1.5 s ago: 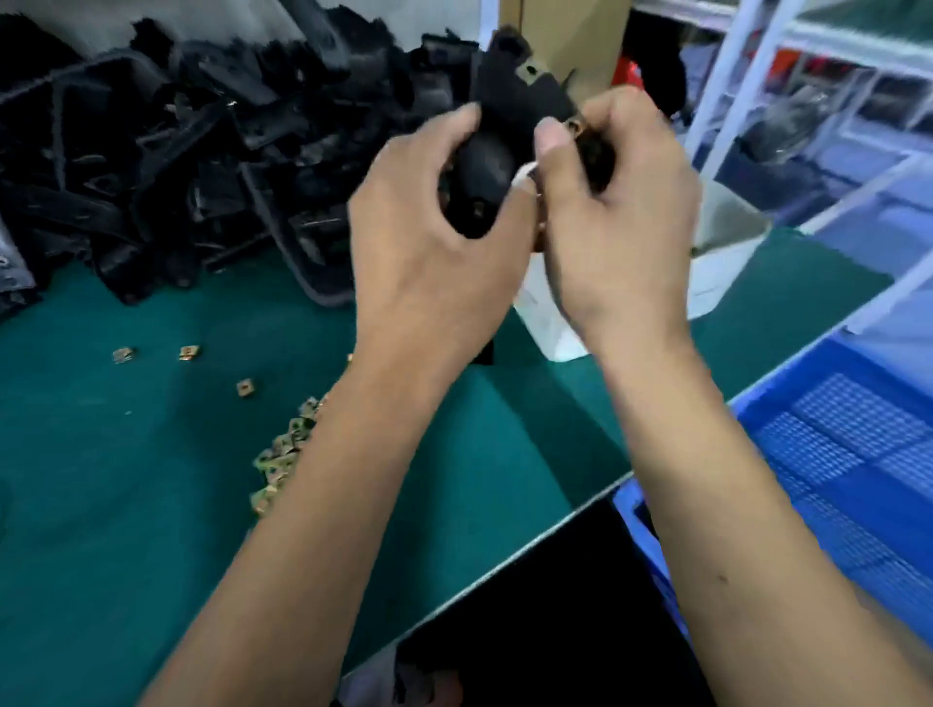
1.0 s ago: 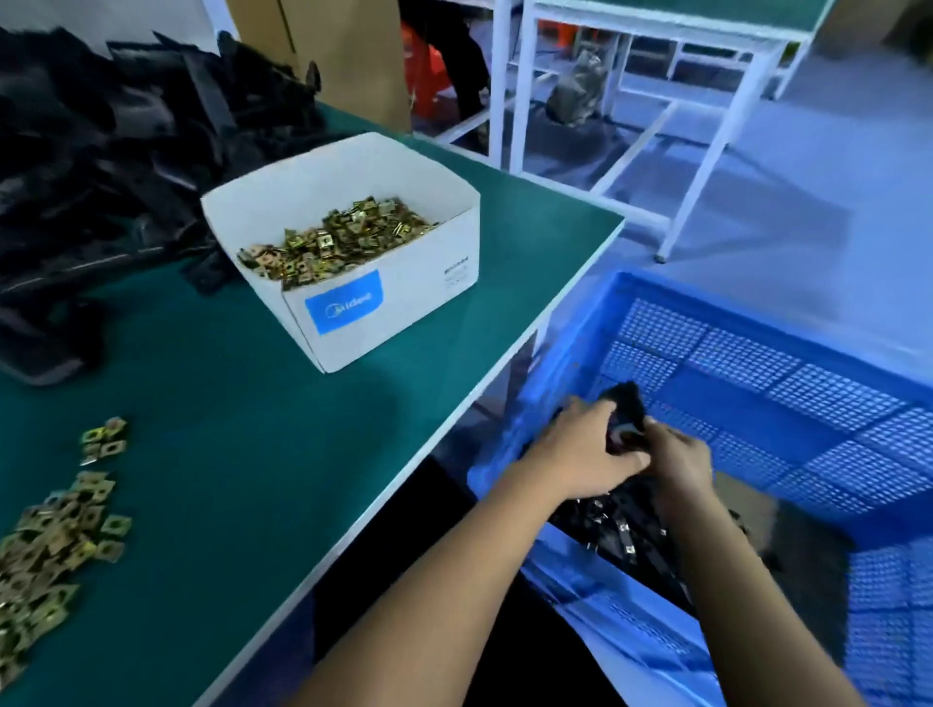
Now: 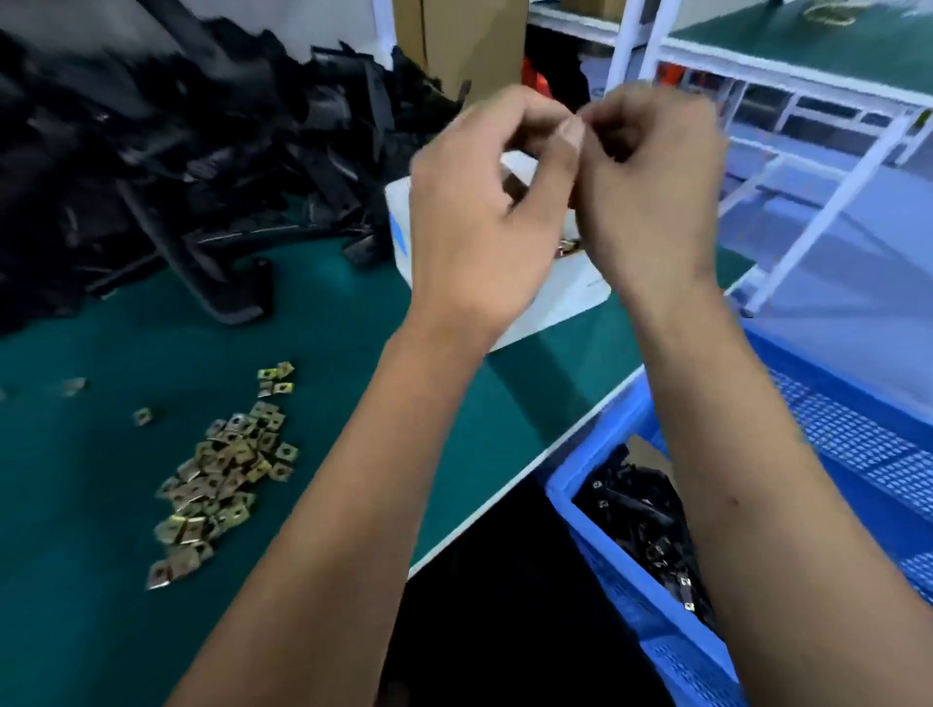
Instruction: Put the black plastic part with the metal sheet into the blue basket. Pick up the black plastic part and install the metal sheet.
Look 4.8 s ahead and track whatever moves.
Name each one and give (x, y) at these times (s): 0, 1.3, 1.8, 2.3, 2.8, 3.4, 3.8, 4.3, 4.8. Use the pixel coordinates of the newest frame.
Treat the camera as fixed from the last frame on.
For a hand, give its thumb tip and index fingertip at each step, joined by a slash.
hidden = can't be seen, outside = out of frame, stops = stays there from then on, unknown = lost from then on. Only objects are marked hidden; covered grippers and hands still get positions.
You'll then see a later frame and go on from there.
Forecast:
black plastic bracket: hidden outside outside outside outside outside (23, 434) outside outside
brass metal sheet clip: hidden hidden hidden hidden hidden hidden (105, 371) (78, 386) (87, 389)
left hand: (555, 133)/(572, 148) outside outside outside outside outside/(29, 439) (30, 437)/(39, 359) (49, 410)/(18, 377) (53, 405)/(10, 369)
right hand: (573, 130)/(557, 141) outside (123, 443)/(120, 423) (101, 373)/(98, 368) (121, 484)/(101, 471) (110, 433)/(119, 435) (120, 366)/(89, 362) (93, 385)/(84, 378) (100, 391)/(90, 383)

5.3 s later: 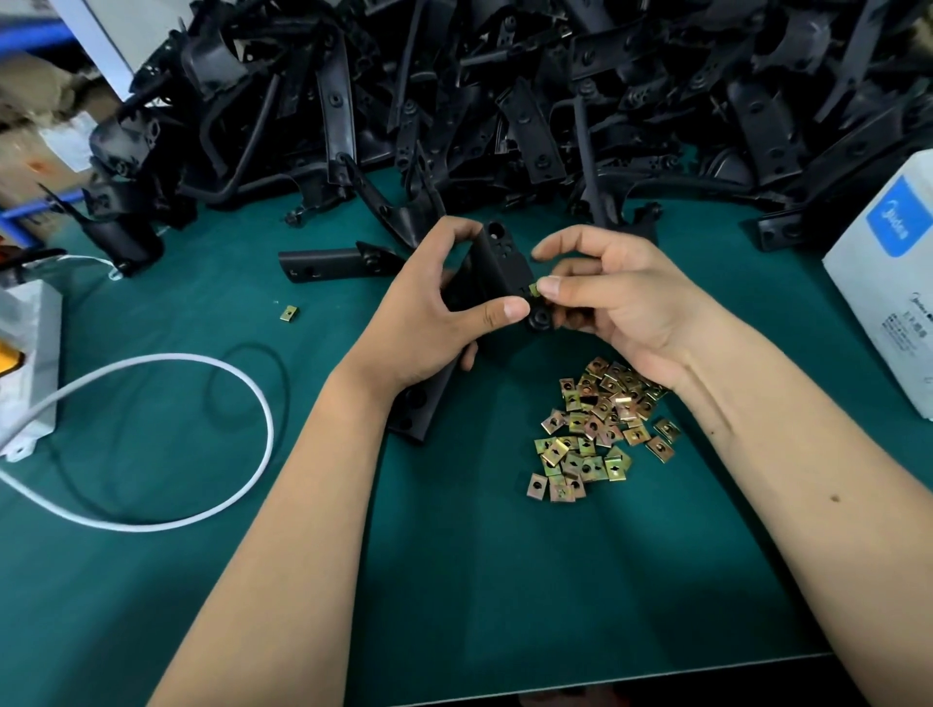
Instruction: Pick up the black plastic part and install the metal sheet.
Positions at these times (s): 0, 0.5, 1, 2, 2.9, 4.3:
black plastic bracket: (474, 289) (469, 283) (437, 284) (443, 287) (459, 295) (480, 304)
brass metal sheet clip: (535, 290) (525, 282) (490, 245) (502, 255) (510, 265) (545, 309)
brass metal sheet clip: hidden hidden hidden (576, 395) (545, 288) (543, 255)
brass metal sheet clip: hidden hidden (546, 298) (560, 348) stops
left hand: (526, 296)/(488, 250) (524, 289)/(482, 246) (478, 248)/(443, 230) (491, 254)/(462, 231) (488, 248)/(473, 239) (526, 279)/(513, 254)
right hand: (540, 291)/(535, 263) (536, 271)/(538, 261) (547, 301)/(546, 285) (565, 399)/(573, 394) (546, 307)/(553, 293) (546, 261)/(545, 253)

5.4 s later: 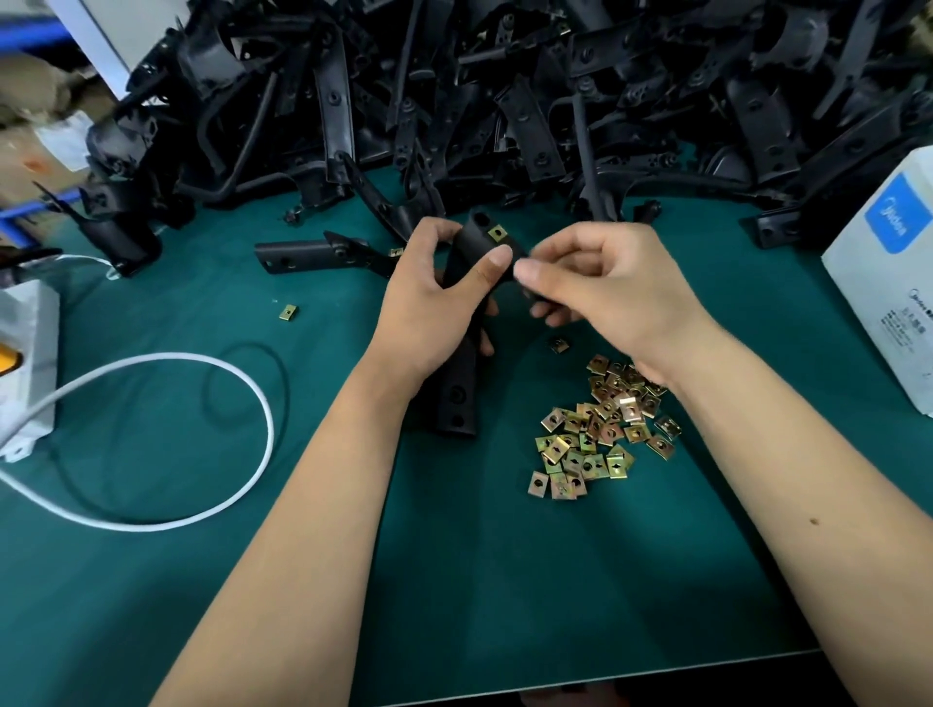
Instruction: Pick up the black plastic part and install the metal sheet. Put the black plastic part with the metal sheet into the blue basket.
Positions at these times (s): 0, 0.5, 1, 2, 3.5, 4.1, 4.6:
black plastic bracket: (466, 306) (477, 318) (502, 308) outside hidden hidden hidden
black plastic bracket: (328, 255) (328, 255) (328, 255) hidden (348, 254) (349, 138) (472, 230)
brass metal sheet clip: (560, 346) (560, 346) (560, 346) (560, 346) (560, 346) (560, 346) (560, 268)
left hand: (504, 247)/(476, 248) (494, 256)/(496, 247) (521, 233)/(524, 237) outside (308, 292)/(303, 236) (327, 197)/(338, 225) (435, 264)/(431, 252)
right hand: (523, 265)/(532, 270) (521, 287)/(523, 269) (543, 255)/(549, 277) outside (448, 266)/(461, 243) (548, 329)/(572, 323) (563, 267)/(564, 263)

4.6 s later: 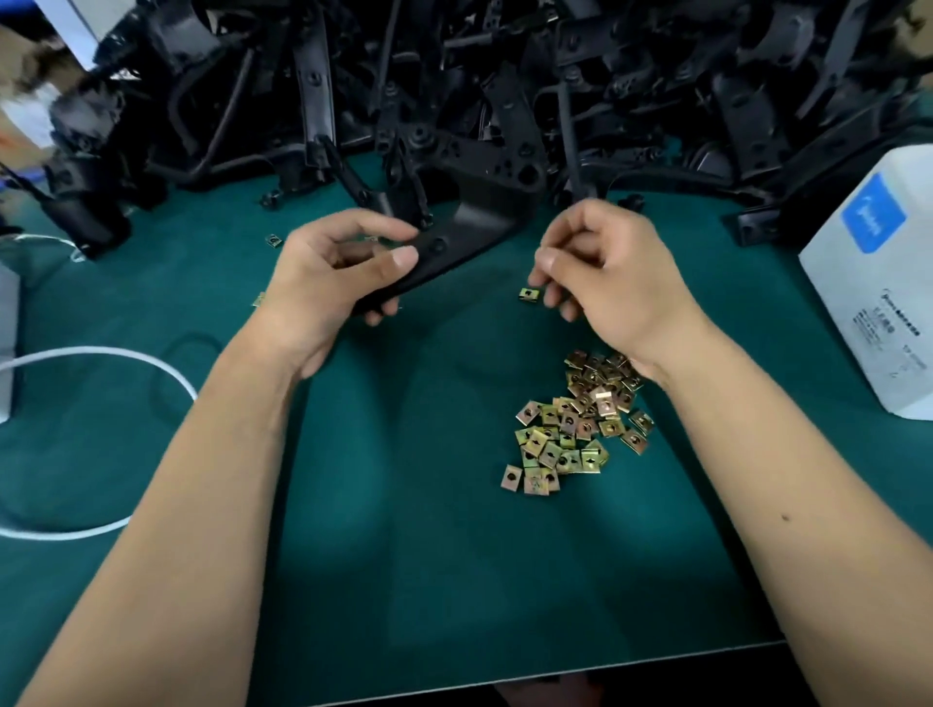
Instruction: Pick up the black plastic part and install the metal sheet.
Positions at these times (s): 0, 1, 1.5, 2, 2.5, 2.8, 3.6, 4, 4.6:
black plastic bracket: (452, 219) (441, 274) (442, 276) (445, 277) (446, 280) (449, 282) (404, 254) (428, 264) (483, 276)
brass metal sheet clip: (539, 259) (503, 272) (496, 274) (501, 279) (502, 282) (499, 287) (437, 239) (459, 254) (515, 266)
left hand: (413, 253)/(409, 241) (495, 309)/(465, 264) (503, 332)/(454, 282) (505, 340)/(454, 282) (507, 337)/(454, 285) (508, 338)/(463, 290) (473, 279)/(416, 265) (492, 301)/(433, 280) (533, 295)/(491, 288)
right hand: (544, 259)/(544, 255) (509, 279)/(505, 265) (509, 279)/(503, 271) (513, 284)/(513, 259) (515, 284)/(519, 253) (510, 289)/(516, 258) (573, 251)/(556, 254) (558, 258)/(562, 263) (592, 327)/(621, 325)

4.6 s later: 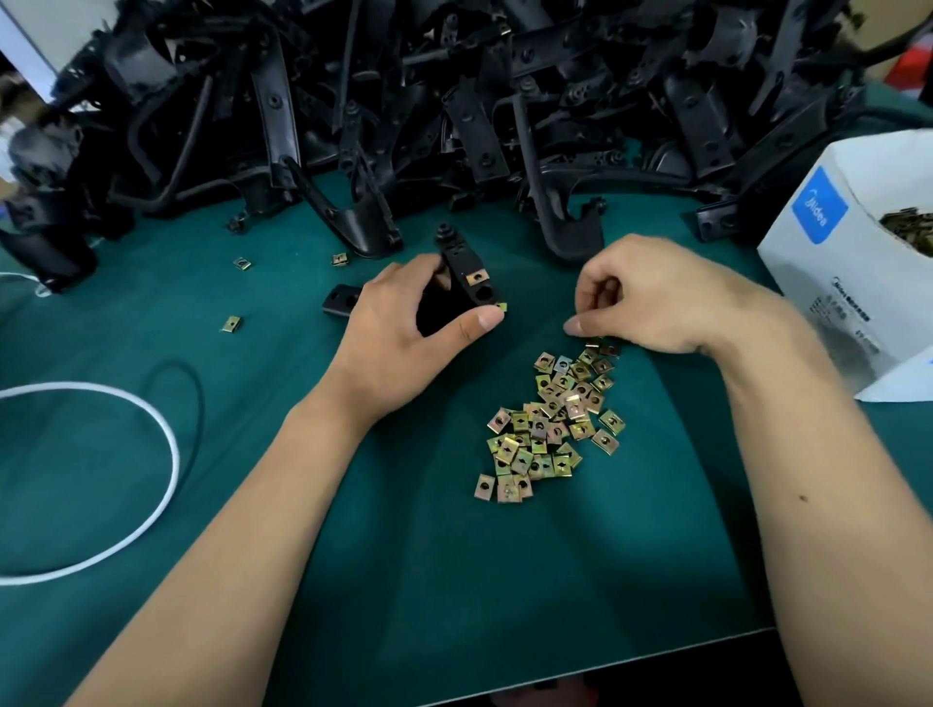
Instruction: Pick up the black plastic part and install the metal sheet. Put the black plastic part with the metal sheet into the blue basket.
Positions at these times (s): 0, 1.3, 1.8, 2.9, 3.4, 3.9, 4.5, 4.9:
black plastic bracket: (445, 289) (463, 298) (476, 301) (446, 288) (428, 339) (895, 324) outside hidden
brass metal sheet clip: (477, 277) (497, 312) (505, 313) (482, 266) (471, 280) hidden hidden hidden
brass metal sheet clip: hidden (491, 265) (487, 270) (441, 246) (425, 274) hidden hidden hidden
left hand: (495, 305)/(458, 299) (519, 329)/(453, 310) (528, 327)/(465, 307) (432, 260)/(422, 293) (427, 284)/(424, 278) outside outside outside
right hand: (561, 331)/(589, 327) (497, 260)/(503, 256) (494, 263)/(505, 254) (471, 284)/(477, 276) (465, 289)/(462, 291) outside outside outside

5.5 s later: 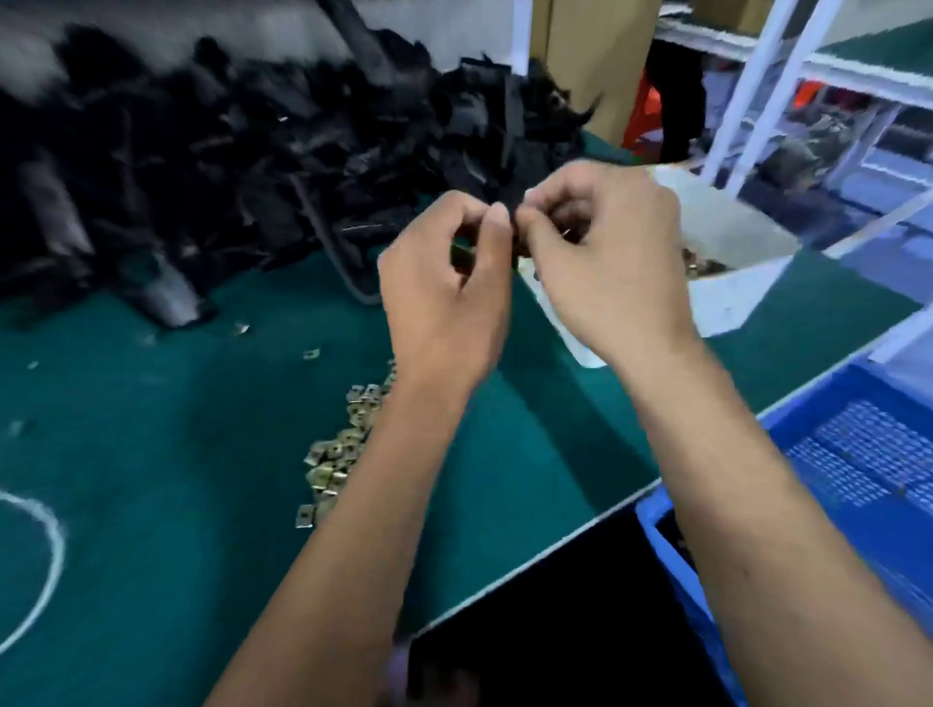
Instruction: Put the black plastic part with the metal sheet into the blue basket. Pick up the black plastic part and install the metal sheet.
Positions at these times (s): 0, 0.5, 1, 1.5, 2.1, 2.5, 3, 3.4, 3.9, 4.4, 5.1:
black plastic bracket: (338, 255) (301, 244) (66, 307) (121, 330) (123, 332) (124, 332) (131, 333) (149, 325) (166, 326) (174, 327) (126, 335)
brass metal sheet clip: hidden (296, 356) (294, 358) (292, 359) (268, 343) (272, 494) stops
brass metal sheet clip: hidden hidden hidden hidden hidden hidden (271, 386) (273, 299) (254, 312) (250, 320) (212, 302)
left hand: (489, 212)/(500, 247) (182, 323)/(208, 343) (138, 276)/(186, 277) (194, 317)/(196, 299) (187, 314)/(182, 303) (191, 315)/(186, 306) (187, 311)/(191, 306) (206, 320)/(211, 301) (222, 326)/(230, 305) (229, 329)/(238, 307) (203, 313)/(169, 315)
right hand: (529, 210)/(521, 222) (315, 286)/(304, 217) (188, 306)/(169, 284) (297, 360)/(297, 342) (280, 340)/(285, 344) (265, 399)/(269, 395) (272, 395)/(268, 390) (278, 307)/(266, 293) (263, 314)/(258, 310) (257, 321)/(254, 315) (269, 333)/(273, 335)

